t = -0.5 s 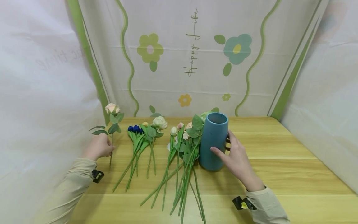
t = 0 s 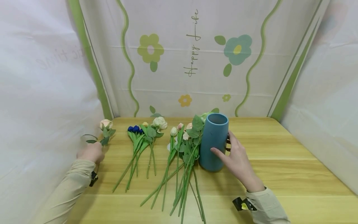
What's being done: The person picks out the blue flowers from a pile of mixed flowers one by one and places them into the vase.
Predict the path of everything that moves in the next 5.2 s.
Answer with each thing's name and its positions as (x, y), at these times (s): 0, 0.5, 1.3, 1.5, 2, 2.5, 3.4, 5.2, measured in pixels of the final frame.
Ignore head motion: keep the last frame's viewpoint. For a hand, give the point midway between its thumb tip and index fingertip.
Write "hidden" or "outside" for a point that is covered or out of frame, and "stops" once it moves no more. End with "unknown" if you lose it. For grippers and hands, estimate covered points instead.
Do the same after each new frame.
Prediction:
left hand: (97, 157) (99, 164) (134, 145) (143, 142) (149, 147) (150, 153) (143, 148) unknown

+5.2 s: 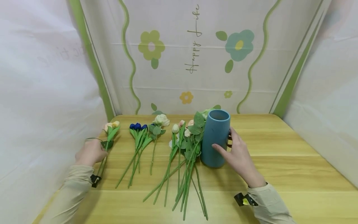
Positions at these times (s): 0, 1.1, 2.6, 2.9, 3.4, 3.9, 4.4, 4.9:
white rose: (156, 136) (156, 136) (159, 134) (159, 133) (145, 127) (113, 130) (110, 138) (111, 139)

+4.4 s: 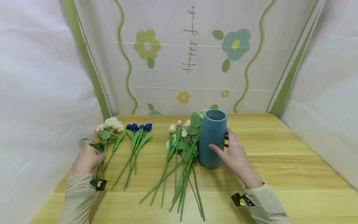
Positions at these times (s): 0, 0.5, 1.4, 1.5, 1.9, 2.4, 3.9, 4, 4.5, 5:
blue tulip: (135, 144) (135, 144) (135, 144) (135, 144) (135, 144) (137, 147) (160, 115) (164, 113) (190, 116) (206, 122)
right hand: (220, 136) (219, 136) (219, 136) (219, 136) (220, 136) (220, 136) (227, 128) (225, 129) (202, 146) (192, 149)

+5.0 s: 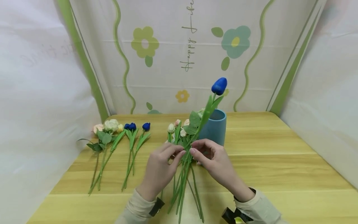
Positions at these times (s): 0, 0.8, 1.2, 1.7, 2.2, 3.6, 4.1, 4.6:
blue tulip: (203, 123) (210, 134) (210, 135) (211, 131) (199, 109) (160, 99) (159, 99) (174, 103)
left hand: (185, 154) (187, 158) (188, 158) (190, 159) (189, 164) (185, 162) stops
right hand: (191, 150) (194, 152) (194, 153) (196, 148) (194, 128) (180, 109) (178, 106) (188, 111)

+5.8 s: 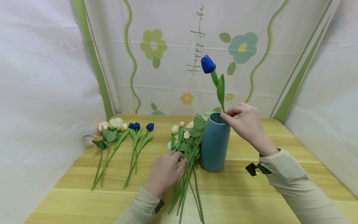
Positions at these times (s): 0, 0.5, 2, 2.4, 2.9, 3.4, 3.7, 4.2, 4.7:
blue tulip: (222, 103) (216, 113) stops
blue tulip: (135, 142) (135, 142) (135, 142) (136, 143) (137, 141) (140, 132) (149, 129) (166, 133) (169, 133)
left hand: (186, 162) (186, 162) (129, 156) (129, 157) (127, 152) (138, 144) (149, 142) (168, 143) (172, 144)

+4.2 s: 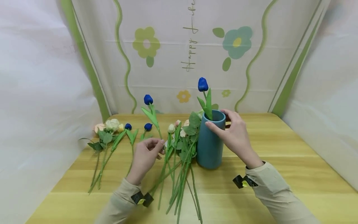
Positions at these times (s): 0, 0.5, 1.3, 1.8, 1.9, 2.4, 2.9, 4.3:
blue tulip: (160, 134) (163, 134) (159, 132) (160, 132) (160, 132) (160, 132) (154, 132) (157, 114)
right hand: (214, 117) (215, 116) (189, 133) (173, 151) (173, 153) (171, 155) (175, 148) (192, 115)

